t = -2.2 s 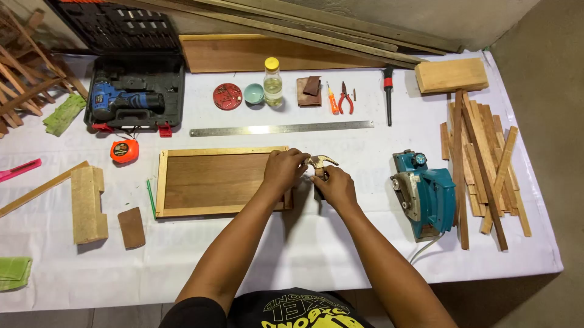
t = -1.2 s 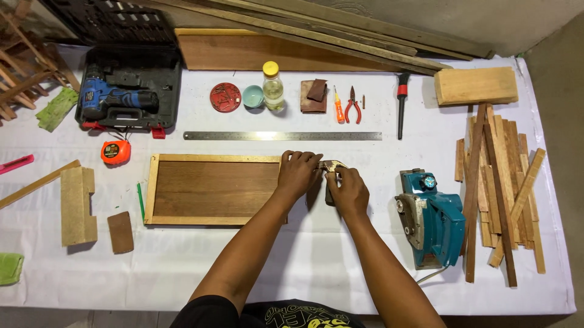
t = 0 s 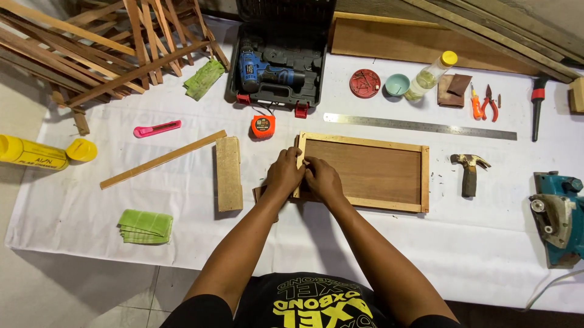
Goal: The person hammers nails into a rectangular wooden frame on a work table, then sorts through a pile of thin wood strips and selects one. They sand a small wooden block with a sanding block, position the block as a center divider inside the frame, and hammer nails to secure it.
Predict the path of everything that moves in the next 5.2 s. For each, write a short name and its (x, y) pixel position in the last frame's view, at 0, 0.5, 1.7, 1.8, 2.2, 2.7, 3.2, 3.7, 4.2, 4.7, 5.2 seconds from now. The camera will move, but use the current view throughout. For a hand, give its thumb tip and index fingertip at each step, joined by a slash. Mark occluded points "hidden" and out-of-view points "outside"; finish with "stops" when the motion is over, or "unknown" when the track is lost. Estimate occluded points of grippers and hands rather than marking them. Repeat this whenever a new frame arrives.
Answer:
left hand: (304, 166)/(297, 152) (307, 167)/(300, 150) (402, 190)/(400, 181) (388, 183)/(384, 176) (319, 164)/(316, 154) (305, 169)/(300, 152) (311, 169)/(305, 147) (405, 166)/(402, 151) (412, 156)/(408, 145) stops
right hand: (308, 169)/(307, 158) (320, 171)/(321, 162) (409, 182)/(420, 168) (408, 180)/(421, 167) (355, 177)/(358, 168) (307, 178)/(308, 166) (326, 178)/(329, 167) (408, 174)/(411, 165) (422, 157)/(421, 149) (413, 149)/(413, 153) (421, 155)/(419, 152)

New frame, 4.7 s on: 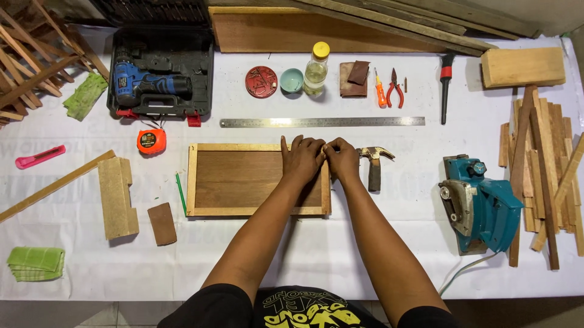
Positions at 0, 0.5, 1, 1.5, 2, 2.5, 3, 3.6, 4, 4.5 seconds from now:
left hand: (325, 155)/(322, 143) (325, 157)/(320, 141) (312, 156)/(318, 144) (313, 155)/(319, 145) (293, 164)/(293, 149) (222, 181)/(219, 167) (266, 188)/(263, 174) (354, 201)/(354, 186) (436, 209)/(440, 192) (562, 215)/(574, 188)
right hand: (325, 146)/(328, 149) (332, 151)/(333, 148) (322, 170)/(331, 158) (321, 170)/(332, 159) (296, 165)/(300, 153) (223, 182)/(223, 171) (269, 191)/(269, 179) (362, 202)/(364, 191) (445, 207)/(451, 197) (576, 203)/outside

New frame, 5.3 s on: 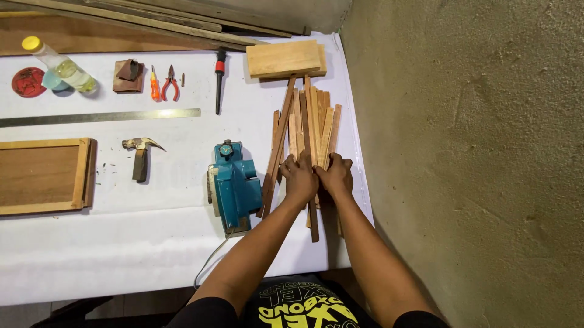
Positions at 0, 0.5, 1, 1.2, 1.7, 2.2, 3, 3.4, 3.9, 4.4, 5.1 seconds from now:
pile of thin wood strips: (310, 150) (315, 160) (316, 160) (317, 160) (317, 161) (311, 162) (315, 155) (315, 155) (315, 155) (315, 155) (307, 161)
short pale wood strip: hidden hidden hidden hidden hidden hidden (321, 163) (327, 160) (327, 149) (327, 148) hidden
left hand: (314, 174)/(303, 150) (302, 163)/(302, 158) (304, 162)/(295, 150) (311, 164)/(289, 146) (300, 159)/(297, 157) (301, 165)/(297, 157) (318, 160)/(310, 149) (309, 165)/(307, 155) (328, 158)/(322, 153) (323, 156)/(323, 150) (297, 158)/(293, 149)
right hand: (314, 168)/(334, 155) (325, 161)/(334, 158) (329, 157)/(328, 157) (329, 156)/(332, 151) (333, 159)/(341, 147) (309, 168)/(323, 149) (317, 155)/(324, 160) (329, 144)/(327, 153) (336, 137)/(327, 133) (332, 140)/(330, 134) (317, 162)/(318, 146)

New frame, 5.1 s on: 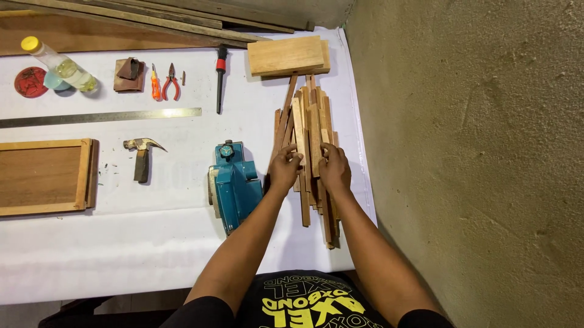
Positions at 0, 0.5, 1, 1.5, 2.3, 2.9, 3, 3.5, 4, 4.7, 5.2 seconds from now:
light yellowish wood strip: hidden hidden (316, 131) (317, 137) (313, 133) (205, 124) (186, 124) (109, 144) (15, 163) outside outside
left hand: (302, 155)/(297, 147) (300, 162)/(293, 146) (309, 161)/(305, 157) (313, 152)/(315, 146) (311, 153)/(308, 138) (230, 156)/(230, 128) (214, 155)/(215, 129) (151, 167)/(151, 147) (59, 178)/(61, 159) outside outside
right hand: (322, 160)/(323, 144) (319, 162)/(317, 155) (323, 155)/(323, 149) (317, 147)/(319, 140) (318, 141)/(318, 141) (237, 130)/(240, 120) (222, 131)/(227, 122) (165, 141)/(169, 139) (109, 142)/(112, 142) (7, 147)/(17, 142) outside

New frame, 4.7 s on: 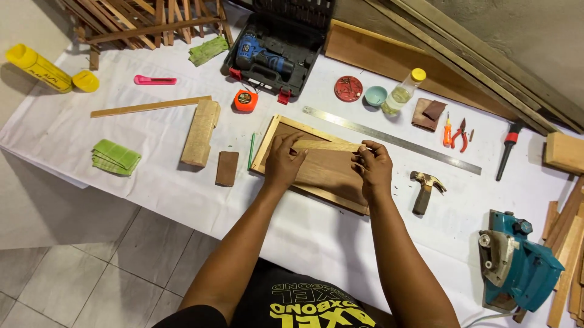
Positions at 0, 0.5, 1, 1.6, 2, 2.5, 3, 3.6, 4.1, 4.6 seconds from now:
light yellowish wood strip: (327, 146) (234, 113) (172, 110) (137, 106) (128, 101) (126, 104) (126, 104) (127, 102) (121, 99) (160, 102)
long thin wood strip: (151, 107) (151, 107) (151, 107) (151, 107) (151, 107) (155, 98) stops
left hand: (308, 151)/(302, 133) (226, 123)/(220, 109) (176, 126)/(169, 115) (143, 126)/(137, 117) (141, 124)/(136, 117) (135, 111)/(131, 99) (139, 109)/(136, 100) (153, 125)/(149, 116) (153, 124)/(150, 116) (198, 123)/(201, 123)
right hand: (363, 147)/(363, 144) (279, 124)/(282, 118) (216, 119)/(219, 114) (187, 118)/(186, 108) (181, 113)/(181, 107) (177, 97)/(176, 88) (179, 97)/(179, 91) (172, 117)/(170, 109) (174, 117)/(174, 109) (202, 98)/(206, 82)

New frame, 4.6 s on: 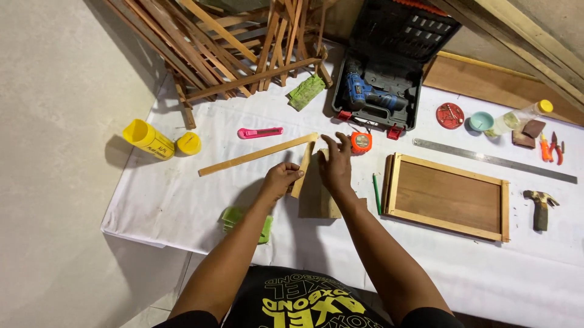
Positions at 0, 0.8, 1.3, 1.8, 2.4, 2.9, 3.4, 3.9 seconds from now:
light yellowish wood strip: (302, 170) (326, 171) (326, 168) (335, 172) (384, 193) stops
folded brown sandpaper: (362, 206) (362, 206) (362, 206) (362, 206) (360, 214) (365, 191) (358, 180) (357, 161)
left hand: (302, 173)/(299, 170) (321, 188)/(320, 174) (322, 188)/(321, 171) (325, 188)/(322, 169) (350, 205)/(354, 194) (356, 193)/(343, 178) (344, 176)/(340, 167) (335, 155)/(327, 141)
right hand: (320, 153)/(324, 136) (328, 170)/(334, 169) (328, 173)/(334, 173) (333, 174)/(337, 176) (353, 197)/(357, 190) (362, 180)/(364, 173) (365, 170)/(364, 159) (359, 156)/(355, 151)

